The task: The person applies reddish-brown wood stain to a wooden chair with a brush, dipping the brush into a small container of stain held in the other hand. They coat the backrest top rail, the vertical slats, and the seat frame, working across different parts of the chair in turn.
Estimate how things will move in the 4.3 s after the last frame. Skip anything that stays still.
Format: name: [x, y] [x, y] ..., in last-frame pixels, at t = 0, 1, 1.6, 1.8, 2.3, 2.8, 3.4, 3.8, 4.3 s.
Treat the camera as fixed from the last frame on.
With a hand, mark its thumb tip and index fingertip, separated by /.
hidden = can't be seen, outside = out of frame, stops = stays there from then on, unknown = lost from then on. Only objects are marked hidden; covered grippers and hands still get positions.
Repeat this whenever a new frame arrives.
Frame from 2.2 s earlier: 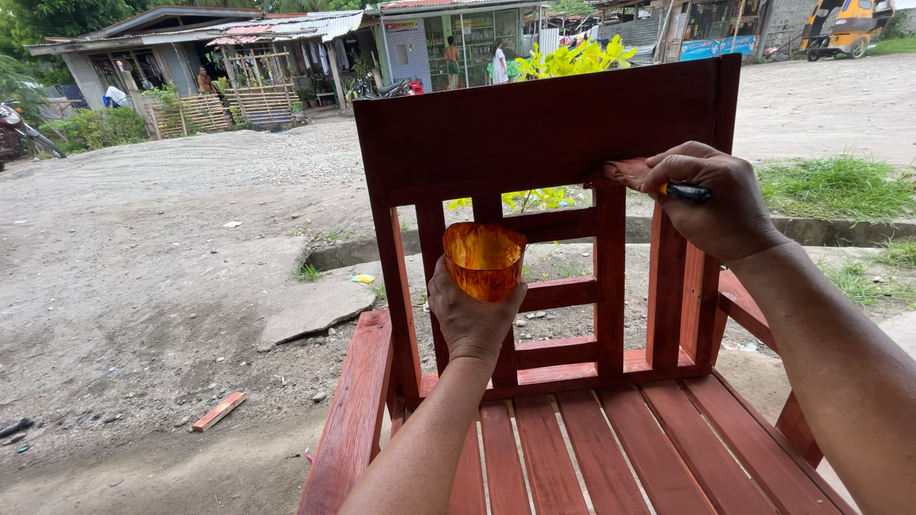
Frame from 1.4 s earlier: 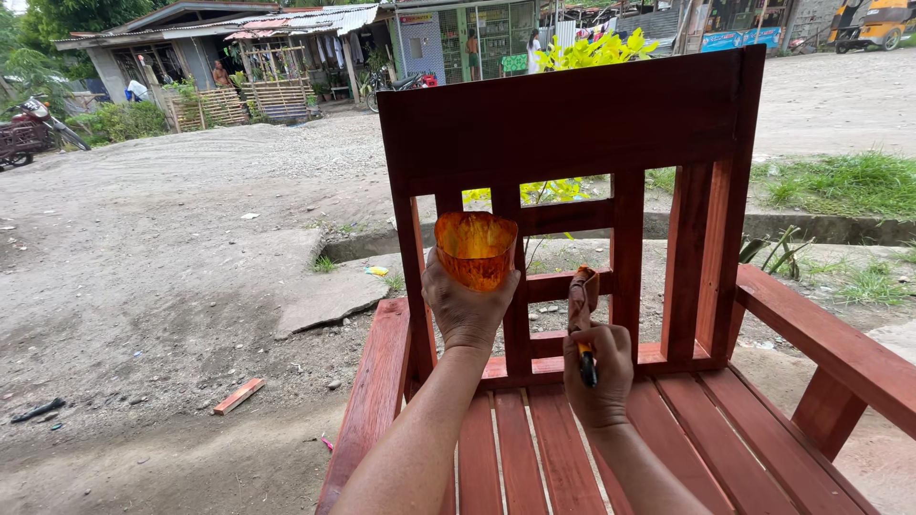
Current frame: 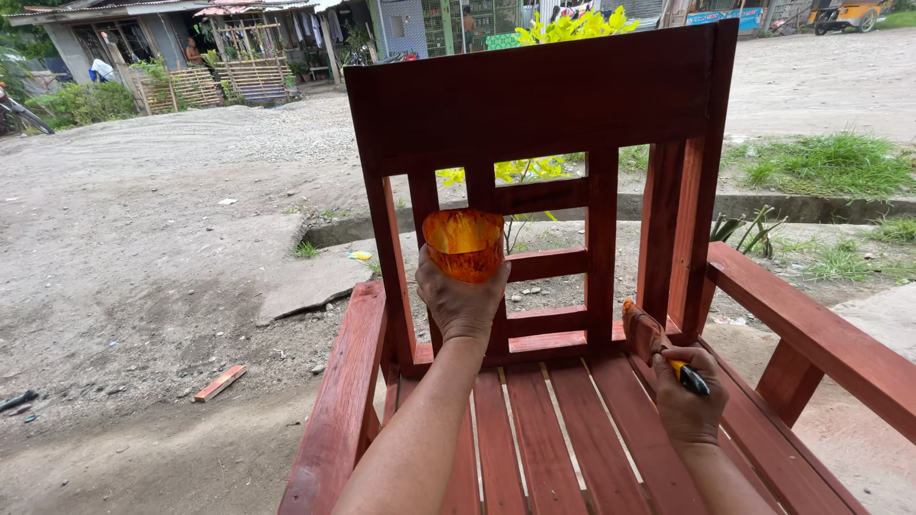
orange plastic stain cup: [464, 245] [510, 361] [456, 397] [434, 416] [403, 421] [392, 421] [392, 426] [412, 428] [429, 398]
cloth-wrapped paintbrush with black and yellow handle: [663, 353] [557, 372] [513, 318] [495, 314] [427, 334] [423, 349] [406, 364] [405, 252] [383, 152]
left hand: [508, 263]/[428, 240] [555, 392]/[478, 336] [493, 419]/[432, 374] [475, 437]/[391, 407] [450, 432]/[371, 420] [436, 430]/[348, 432] [438, 434]/[352, 430] [449, 436]/[360, 415] [467, 402]/[369, 383]
right hand: [656, 349]/[663, 352] [549, 396]/[544, 385] [519, 316]/[523, 307] [510, 310]/[519, 305] [425, 346]/[432, 342] [423, 359]/[428, 355] [412, 365]/[412, 364] [399, 250]/[401, 246] [373, 147]/[378, 145]

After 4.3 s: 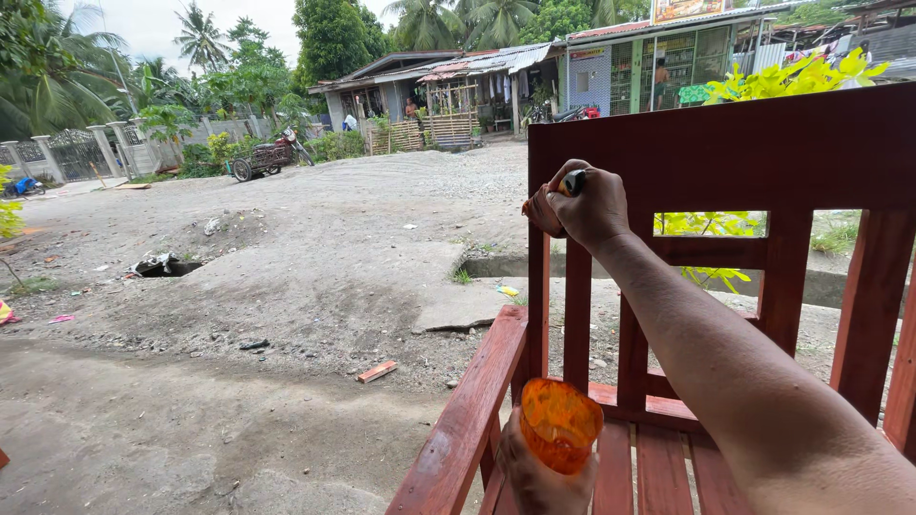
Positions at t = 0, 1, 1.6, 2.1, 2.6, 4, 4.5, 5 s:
orange plastic stain cup: [560, 425] [517, 331] [519, 326] [518, 325] [511, 323] [739, 473] [757, 481] [753, 480]
cloth-wrapped paintbrush with black and yellow handle: [555, 196] [556, 155] [540, 195] [630, 215] [911, 229] outside outside [904, 446]
left hand: [597, 442]/[508, 393] [549, 360]/[487, 323] [549, 350]/[488, 315] [551, 354]/[482, 317] [547, 347]/[476, 310] outside/[685, 432] outside/[700, 429] outside/[705, 432]
right hand: [548, 191]/[552, 190] [551, 150]/[556, 146] [545, 211]/[539, 209] [622, 218]/[630, 218] [901, 225]/outside outside outside outside

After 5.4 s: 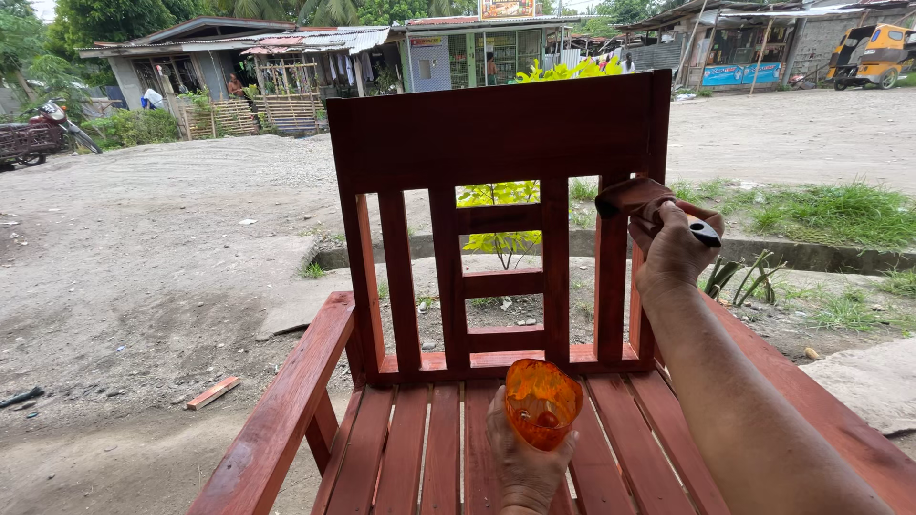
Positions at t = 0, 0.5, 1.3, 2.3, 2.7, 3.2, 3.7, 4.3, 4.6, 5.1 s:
orange plastic stain cup: [542, 403] [558, 380] [553, 369] [546, 354] [561, 352] [557, 361] [543, 356] [541, 364] [546, 366] [540, 358]
cloth-wrapped paintbrush with black and yellow handle: [660, 212] [660, 361] [645, 336] [677, 202] [666, 288] [649, 354] [646, 279] [647, 341] [654, 348] [595, 338]
left hand: [580, 430]/[506, 374] [592, 404]/[526, 351] [591, 395]/[519, 339] [580, 382]/[508, 326] [597, 379]/[525, 323] [593, 389]/[520, 330] [577, 383]/[503, 332] [577, 393]/[506, 338] [580, 395]/[509, 339] [575, 385]/[501, 334]
right hand: [664, 209]/[681, 210] [661, 345]/[668, 351] [644, 320]/[655, 322] [663, 191]/[670, 191] [651, 276]/[657, 273] [633, 340]/[639, 341] [633, 275]/[639, 272] [632, 335]/[637, 333] [641, 336]/[646, 337] [586, 345]/[591, 343]

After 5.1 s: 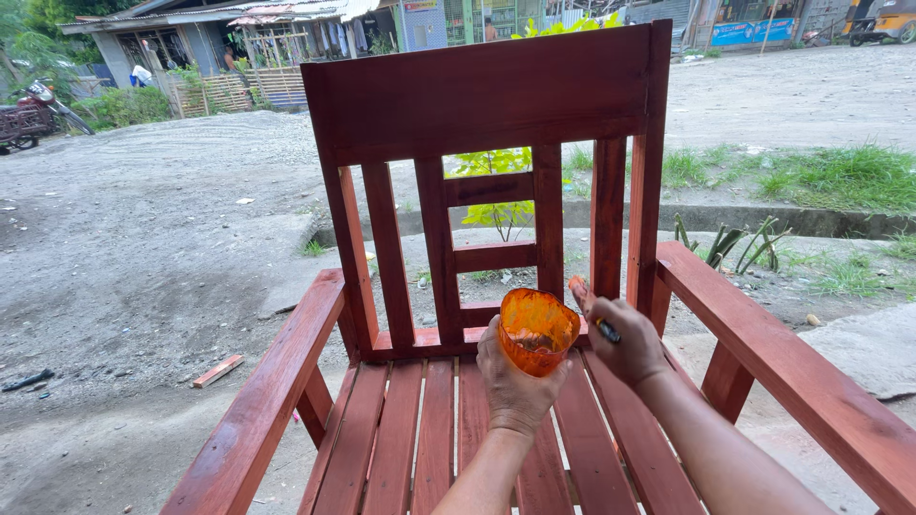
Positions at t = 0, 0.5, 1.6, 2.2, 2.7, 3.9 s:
orange plastic stain cup: [537, 332] [514, 330] [500, 331] [509, 334] [502, 339] [500, 342]
cloth-wrapped paintbrush with black and yellow handle: [593, 310] [588, 205] [592, 181] [573, 226] [577, 325] [597, 324]
left hand: [572, 359]/[496, 308] [549, 355]/[474, 309] [537, 355]/[466, 310] [546, 360]/[471, 313] [537, 366]/[464, 319] [537, 367]/[466, 319]
right hand: [584, 318]/[589, 315] [579, 217]/[583, 213] [585, 178]/[588, 174] [565, 235]/[564, 225] [565, 335]/[565, 322] [588, 322]/[594, 318]

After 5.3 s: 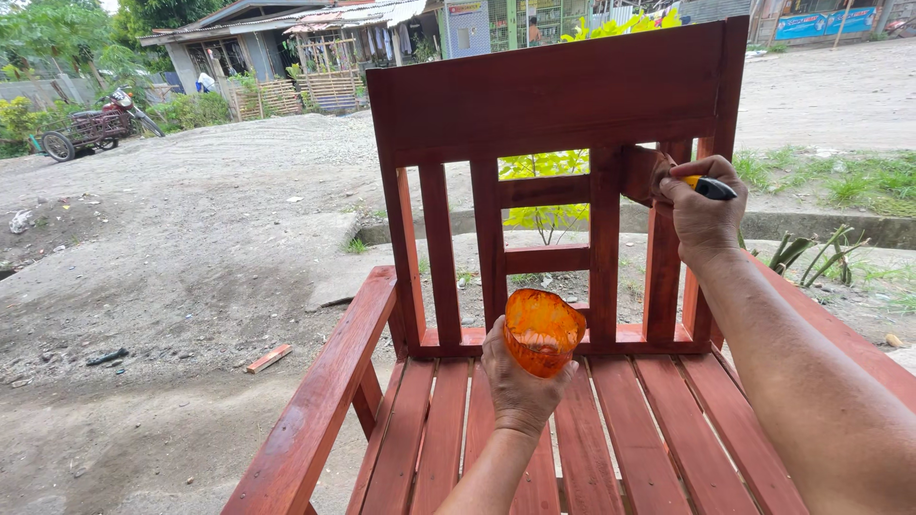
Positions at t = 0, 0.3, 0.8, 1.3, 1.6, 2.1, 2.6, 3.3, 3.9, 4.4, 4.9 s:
orange plastic stain cup: [542, 332] [545, 335] [549, 343] [543, 345] [540, 349] [531, 345] [498, 345] [490, 348] [454, 361] [501, 375] [548, 386]
cloth-wrapped paintbrush with black and yellow handle: [676, 180] [672, 251] [638, 313] [664, 338] [717, 375] [699, 366] [561, 374] [739, 376] [536, 366] [623, 367] [588, 338]
left hand: [580, 358]/[504, 307] [583, 361]/[504, 310] [587, 371]/[508, 317] [578, 373]/[504, 322] [581, 379]/[508, 326] [569, 377]/[496, 325] [537, 372]/[465, 325] [527, 377]/[456, 330] [488, 385]/[407, 346] [539, 407]/[465, 355] [584, 417]/[519, 343]
right hand: [663, 175]/[676, 171] [657, 240]/[669, 233] [622, 305]/[627, 304] [656, 325]/[669, 323] [722, 360]/[735, 362] [698, 333]/[711, 345] [553, 342]/[561, 347] [760, 358]/[779, 365] [532, 339]/[544, 345] [627, 345]/[640, 349] [595, 355]/[593, 340]

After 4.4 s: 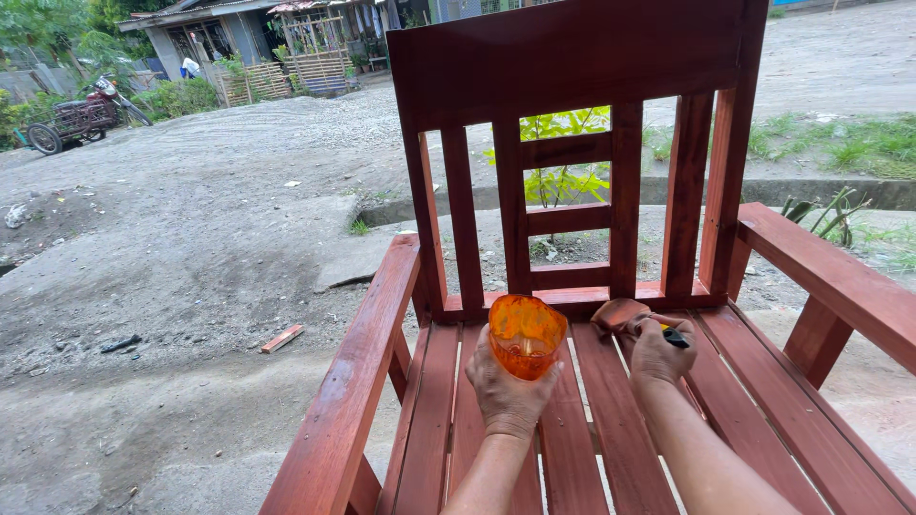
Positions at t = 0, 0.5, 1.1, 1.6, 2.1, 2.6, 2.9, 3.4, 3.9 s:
orange plastic stain cup: [525, 336] [571, 344] [558, 336] [586, 320] [613, 328] [600, 331] [602, 329] [620, 306] [614, 295]
cloth-wrapped paintbrush with black and yellow handle: [643, 323] [615, 292] [587, 337] [650, 286] [761, 242] [737, 325] [720, 282] [743, 172] [760, 64]
left hand: [563, 365]/[489, 318] [607, 372]/[541, 305] [600, 367]/[538, 306] [625, 350]/[571, 296] [653, 362]/[580, 300] [649, 361]/[571, 305] [650, 360]/[566, 304] [661, 339]/[599, 273] [653, 332]/[592, 264]
right hand: [647, 302]/[660, 305] [622, 308]/[620, 294] [580, 355]/[573, 347] [647, 291]/[650, 284] [758, 238]/[770, 237] [731, 310]/[743, 307] [725, 258]/[744, 264] [759, 143]/[773, 154] [776, 23]/[799, 22]

